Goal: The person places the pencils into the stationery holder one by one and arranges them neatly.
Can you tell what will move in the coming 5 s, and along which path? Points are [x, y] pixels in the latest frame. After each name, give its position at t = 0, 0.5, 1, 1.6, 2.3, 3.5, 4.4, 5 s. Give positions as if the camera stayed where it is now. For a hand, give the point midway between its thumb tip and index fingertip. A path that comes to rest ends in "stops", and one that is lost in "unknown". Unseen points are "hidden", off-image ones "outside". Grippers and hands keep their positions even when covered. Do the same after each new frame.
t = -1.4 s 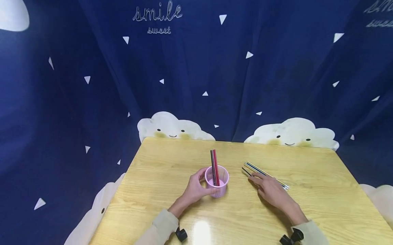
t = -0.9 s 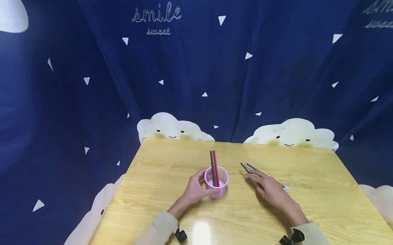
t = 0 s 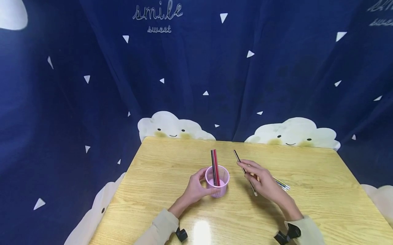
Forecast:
black pencil: [245, 172] [241, 158] [229, 158] [223, 166] [221, 168] stops
yellow pencil: [265, 178] [265, 178] [265, 178] [265, 178] [265, 178] [265, 178] [254, 171] [253, 174]
right hand: [243, 168] [242, 157] [231, 158] [223, 165] [222, 166] [253, 174] [257, 179] [254, 180]

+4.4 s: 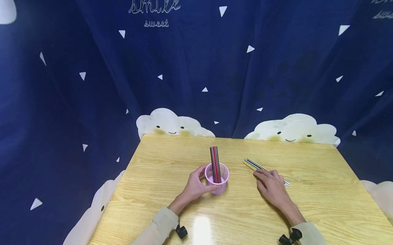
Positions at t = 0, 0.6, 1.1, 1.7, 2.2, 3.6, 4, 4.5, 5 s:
yellow pencil: [254, 170] [253, 173] [252, 173] [253, 173] [251, 173] [251, 173] [250, 170] [250, 165] [248, 161]
right hand: [257, 176] [254, 177] [255, 178] [255, 180] [255, 179] [255, 178] [255, 176] [252, 169] [250, 162]

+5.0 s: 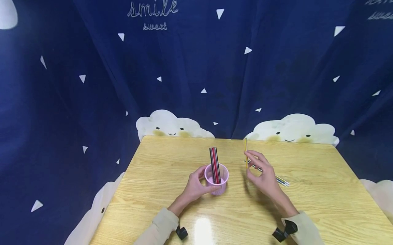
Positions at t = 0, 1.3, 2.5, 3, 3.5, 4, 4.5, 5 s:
yellow pencil: [247, 161] [223, 161] [219, 165] stops
teal pencil: [279, 181] [279, 181] [279, 181] [279, 181] [279, 181] [279, 181] [255, 166] [254, 168]
right hand: [249, 162] [224, 163] [221, 166] [227, 165] [242, 169] [251, 173] stops

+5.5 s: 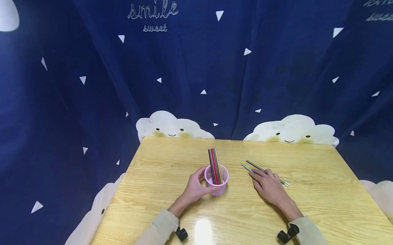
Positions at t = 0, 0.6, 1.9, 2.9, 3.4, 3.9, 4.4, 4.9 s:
teal pencil: [252, 172] [251, 173] [250, 171] [244, 160] [236, 154] [224, 160] [223, 163] [223, 164]
right hand: [252, 176] [253, 177] [254, 176] [245, 161] [236, 156] [225, 161] [223, 165] [224, 165]

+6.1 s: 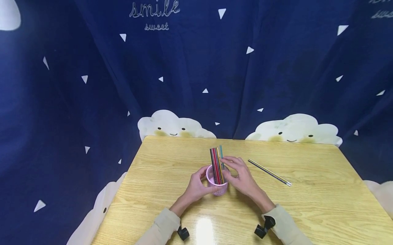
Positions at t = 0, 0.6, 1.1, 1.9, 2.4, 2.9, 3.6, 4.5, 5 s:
dark blue striped pencil: [269, 172] [269, 172] [269, 172] [260, 167] [257, 169] [255, 171] stops
right hand: [223, 166] [232, 167] [248, 172] [257, 173] [257, 173] [257, 175] stops

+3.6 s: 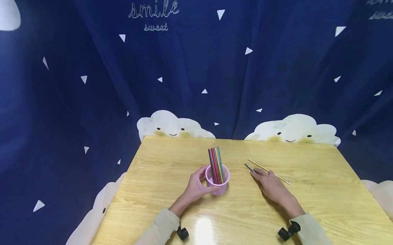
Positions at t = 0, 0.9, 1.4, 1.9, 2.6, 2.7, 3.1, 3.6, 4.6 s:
dark blue striped pencil: [254, 172] [254, 172] [254, 172] [254, 171] [250, 166] [248, 164] [244, 159] [235, 154] [226, 161]
right hand: [256, 175] [258, 177] [258, 176] [256, 175] [250, 165] [249, 163] [245, 159] [236, 157] [226, 163]

